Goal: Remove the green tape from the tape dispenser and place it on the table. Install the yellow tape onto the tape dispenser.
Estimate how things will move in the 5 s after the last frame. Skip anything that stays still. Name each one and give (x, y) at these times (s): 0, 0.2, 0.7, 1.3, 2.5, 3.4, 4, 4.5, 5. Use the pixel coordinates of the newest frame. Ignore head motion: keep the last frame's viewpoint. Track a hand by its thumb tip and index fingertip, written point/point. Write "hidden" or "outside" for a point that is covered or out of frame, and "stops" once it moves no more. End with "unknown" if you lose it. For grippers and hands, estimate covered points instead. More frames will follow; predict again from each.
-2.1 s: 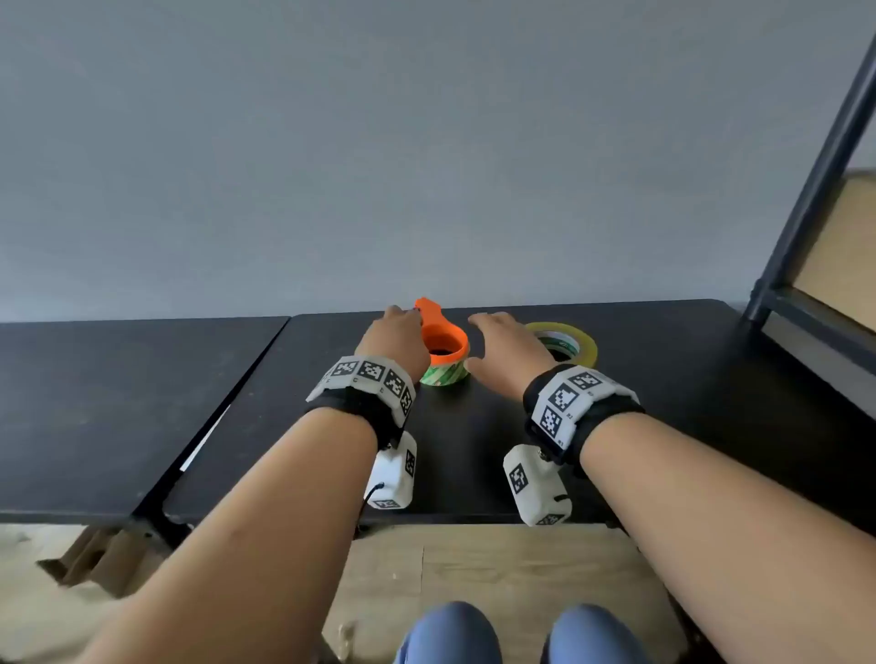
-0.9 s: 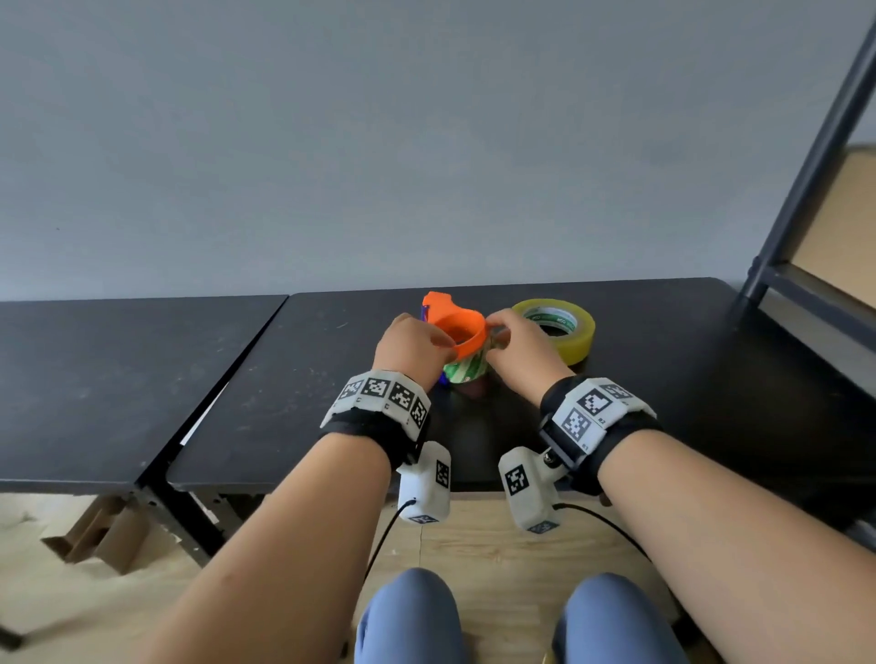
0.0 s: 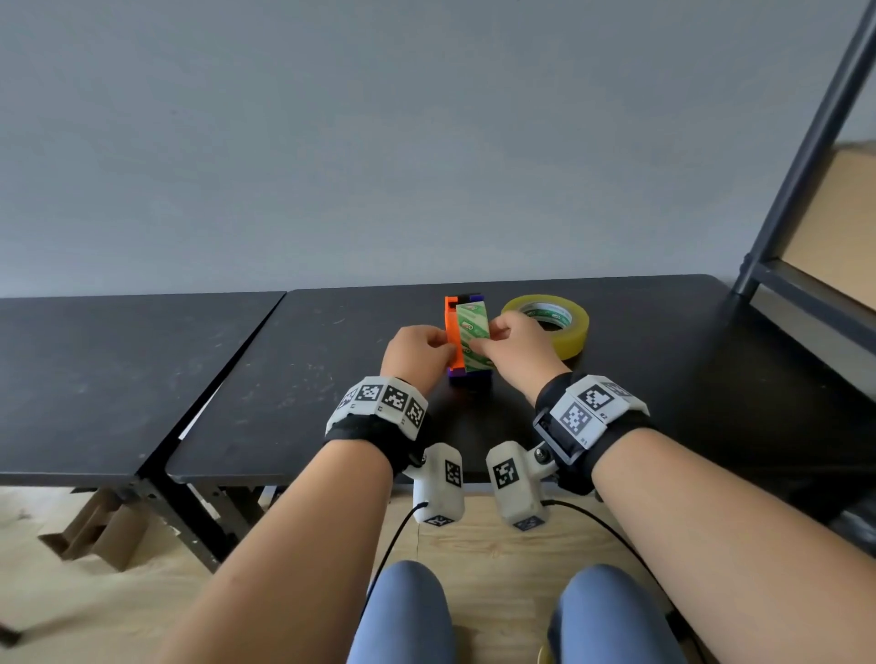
green printed tape roll: (474, 335) (476, 338) (485, 335) (499, 319) (636, 359) (649, 360) stops
orange and purple tape dispenser: (468, 372) (468, 372) (468, 372) (468, 372) (468, 372) (468, 372) (432, 336) (449, 339) (465, 344)
orange dispenser hub: (453, 334) (453, 338) (453, 336) (437, 335) (445, 346) (447, 331) (429, 368) (425, 365) hidden
left hand: (455, 350)/(466, 355) (446, 347)/(457, 355) (433, 343)/(444, 354) (412, 341)/(423, 353) (557, 360)/(561, 332) (425, 330)/(436, 315) (408, 353)/(407, 339) (386, 351)/(397, 337) (435, 341)/(435, 330)
right hand: (472, 338)/(480, 330) (474, 337)/(482, 335) (489, 332)/(486, 336) (507, 322)/(498, 327) (657, 364)/(639, 359) (498, 342)/(495, 329) (443, 361)/(453, 344) (491, 350)/(482, 335) (527, 332)/(523, 333)

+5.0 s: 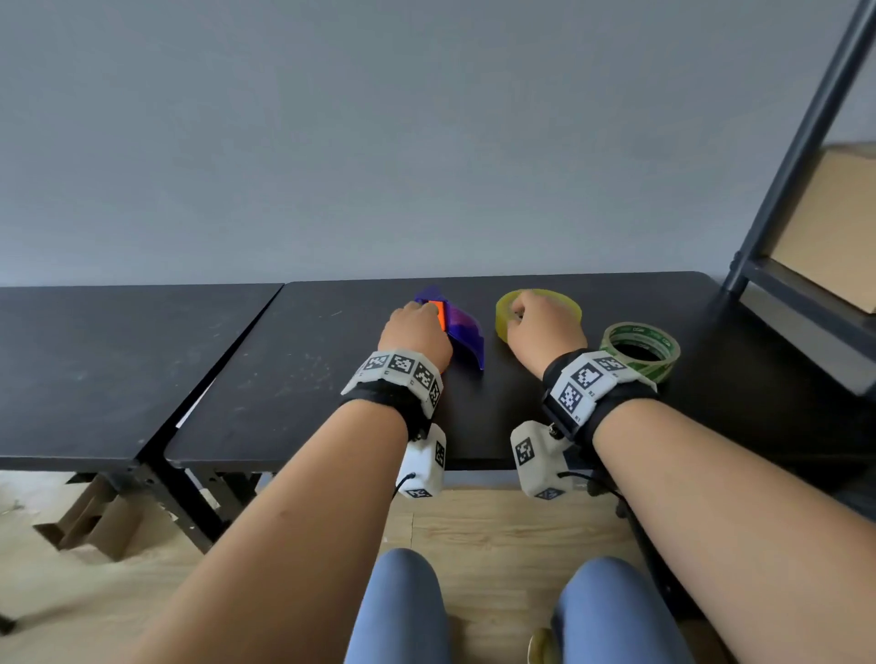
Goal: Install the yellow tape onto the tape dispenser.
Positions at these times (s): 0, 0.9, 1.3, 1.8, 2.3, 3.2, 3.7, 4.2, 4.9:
yellow tape roll: (538, 309) (531, 329) (520, 284) (438, 304) (419, 318) (414, 347) (406, 348) (422, 321) (476, 314)
orange dispenser hub: hidden hidden hidden (415, 347) (415, 347) (415, 347) (410, 332) (437, 305) (492, 319)
left hand: (430, 330)/(431, 319) (439, 322)/(430, 311) (482, 283)/(450, 288) (401, 293)/(396, 299) (377, 323)/(378, 320) (365, 341)/(374, 352) (345, 340)/(357, 333) (386, 300)/(399, 316) (471, 286)/(468, 289)
right hand: (522, 322)/(517, 324) (543, 350)/(529, 345) (526, 313)/(508, 300) (467, 287)/(480, 273) (442, 313)/(448, 317) (444, 331)/(444, 332) (411, 364)/(402, 334) (433, 331)/(426, 308) (482, 314)/(478, 316)

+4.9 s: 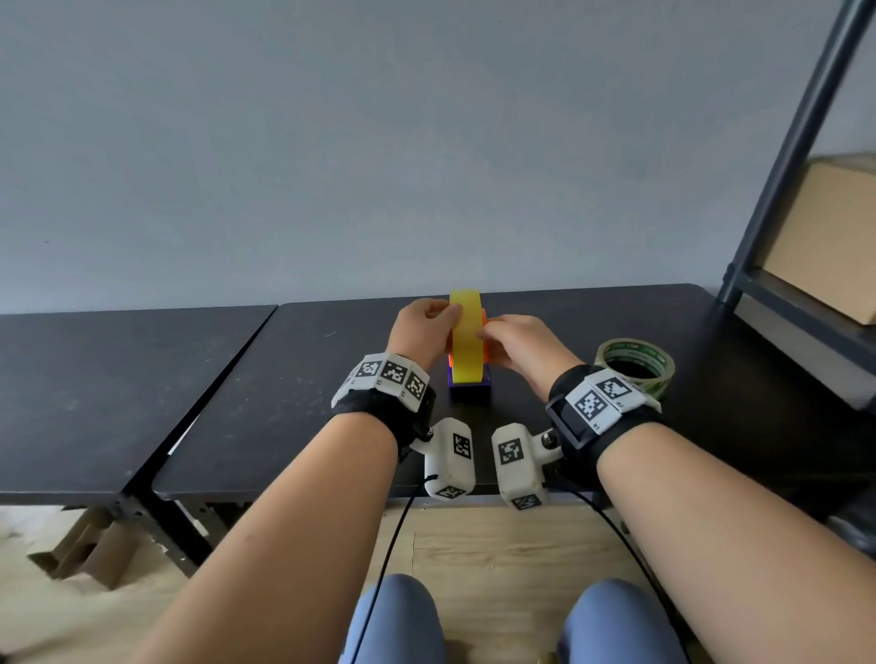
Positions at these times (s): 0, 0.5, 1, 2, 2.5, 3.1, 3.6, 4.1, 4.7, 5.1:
orange dispenser hub: (483, 340) (452, 340) (452, 348) (453, 351) (451, 343) (452, 344) (451, 340) (451, 349) stops
left hand: (461, 307)/(459, 309) (457, 332)/(468, 310) (463, 308)/(475, 313) (466, 308)/(463, 306) (462, 343)/(473, 320) (465, 314)/(469, 305) (463, 341)/(473, 316) (464, 310)/(472, 312) (461, 335)/(473, 309) (465, 311)/(463, 308)

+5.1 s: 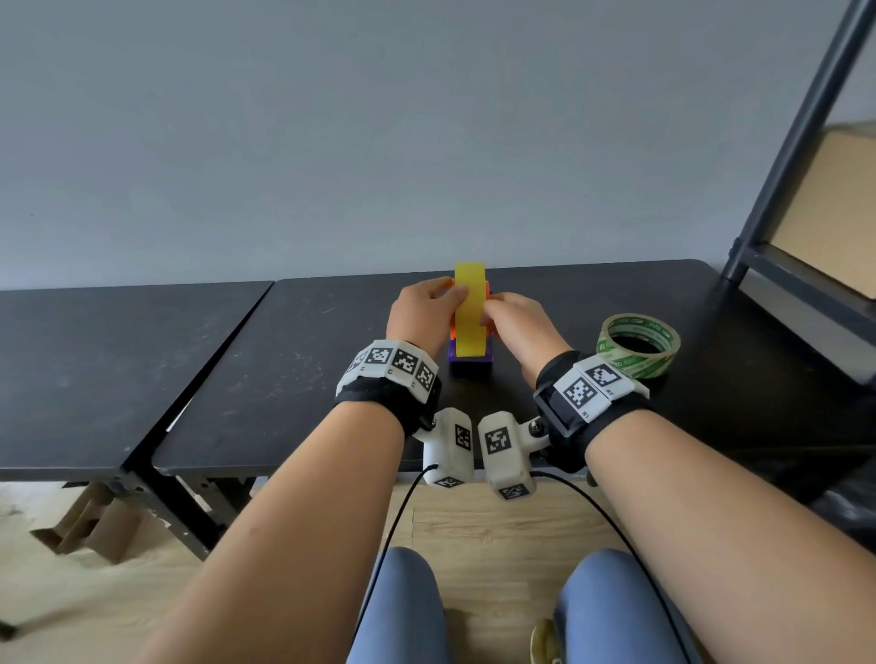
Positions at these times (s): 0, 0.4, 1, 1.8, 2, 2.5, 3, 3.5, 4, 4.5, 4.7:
left hand: (469, 284)/(466, 282) (461, 294)/(475, 289) (468, 304)/(453, 277) (472, 276)/(468, 281) (465, 285)/(459, 280) (463, 294)/(456, 276) (464, 284)/(457, 278) (464, 294)/(455, 278) (466, 282)/(460, 281) stops
right hand: (487, 314)/(474, 314) (487, 314)/(473, 316) (486, 315)/(477, 318) (486, 320)/(474, 311) (482, 319)/(473, 309) (484, 320)/(475, 318) (479, 306)/(474, 316) (482, 306)/(474, 314) (488, 327)/(474, 318) (496, 277)/(476, 308) (498, 286)/(477, 309)

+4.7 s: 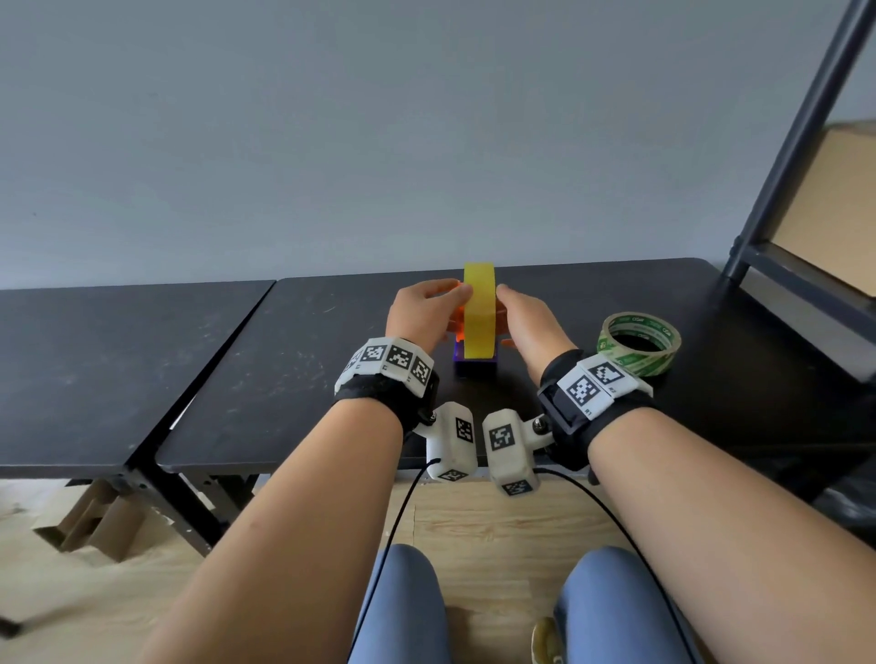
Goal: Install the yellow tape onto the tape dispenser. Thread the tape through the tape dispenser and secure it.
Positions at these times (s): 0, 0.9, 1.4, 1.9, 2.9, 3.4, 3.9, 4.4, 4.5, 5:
yellow tape roll: (479, 311) (480, 311) (479, 313) (478, 318) (488, 314) (486, 328) (482, 325) (467, 327) stops
orange and purple tape dispenser: (474, 360) (468, 350) (466, 349) (460, 333) (468, 278) (477, 281) (482, 275) (497, 298) stops
orange dispenser hub: (460, 322) (460, 306) (461, 310) (460, 324) hidden hidden (500, 327) (483, 334) stops
left hand: (468, 282)/(464, 279) (477, 338)/(484, 317) (485, 330)/(482, 320) (454, 304)/(466, 319) (469, 314)/(478, 319) (479, 334)/(483, 323) (499, 324)/(472, 314) (479, 293)/(478, 300) (478, 287)/(473, 297) (476, 289)/(468, 291)
right hand: (499, 284)/(478, 307) (498, 308)/(491, 309) (501, 280)/(495, 284) (509, 270)/(505, 271) (519, 250)/(514, 252) (510, 262)/(506, 264) (504, 264)/(479, 262) (505, 270)/(487, 270) (505, 271)/(489, 272) (511, 267)/(503, 279)

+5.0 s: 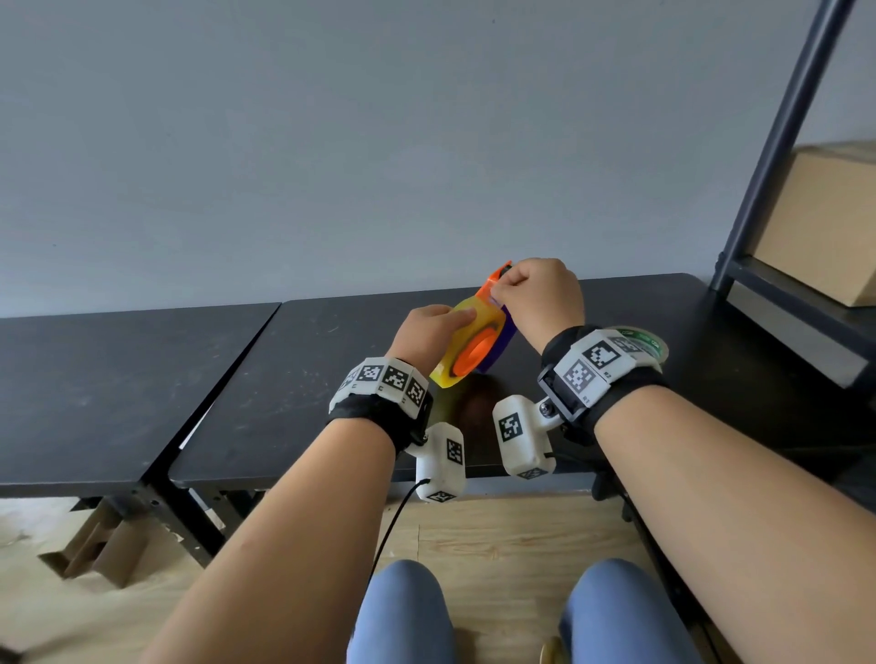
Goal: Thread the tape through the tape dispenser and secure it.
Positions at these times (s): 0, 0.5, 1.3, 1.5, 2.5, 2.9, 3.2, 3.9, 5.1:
left hand: (471, 307)/(464, 309) (464, 309)/(467, 301) (485, 333)/(465, 304) (483, 335)/(463, 299) (477, 331)/(453, 300) (476, 342)/(454, 305) (470, 346)/(451, 308) (475, 347)/(461, 311) (453, 340)/(468, 301)
right hand: (503, 286)/(496, 297) (494, 293)/(490, 298) (523, 282)/(521, 299) (523, 276)/(516, 287) (544, 264)/(535, 265) (547, 265)/(539, 267) (526, 273)/(519, 280) (523, 292)/(532, 294) (503, 336)/(489, 332)

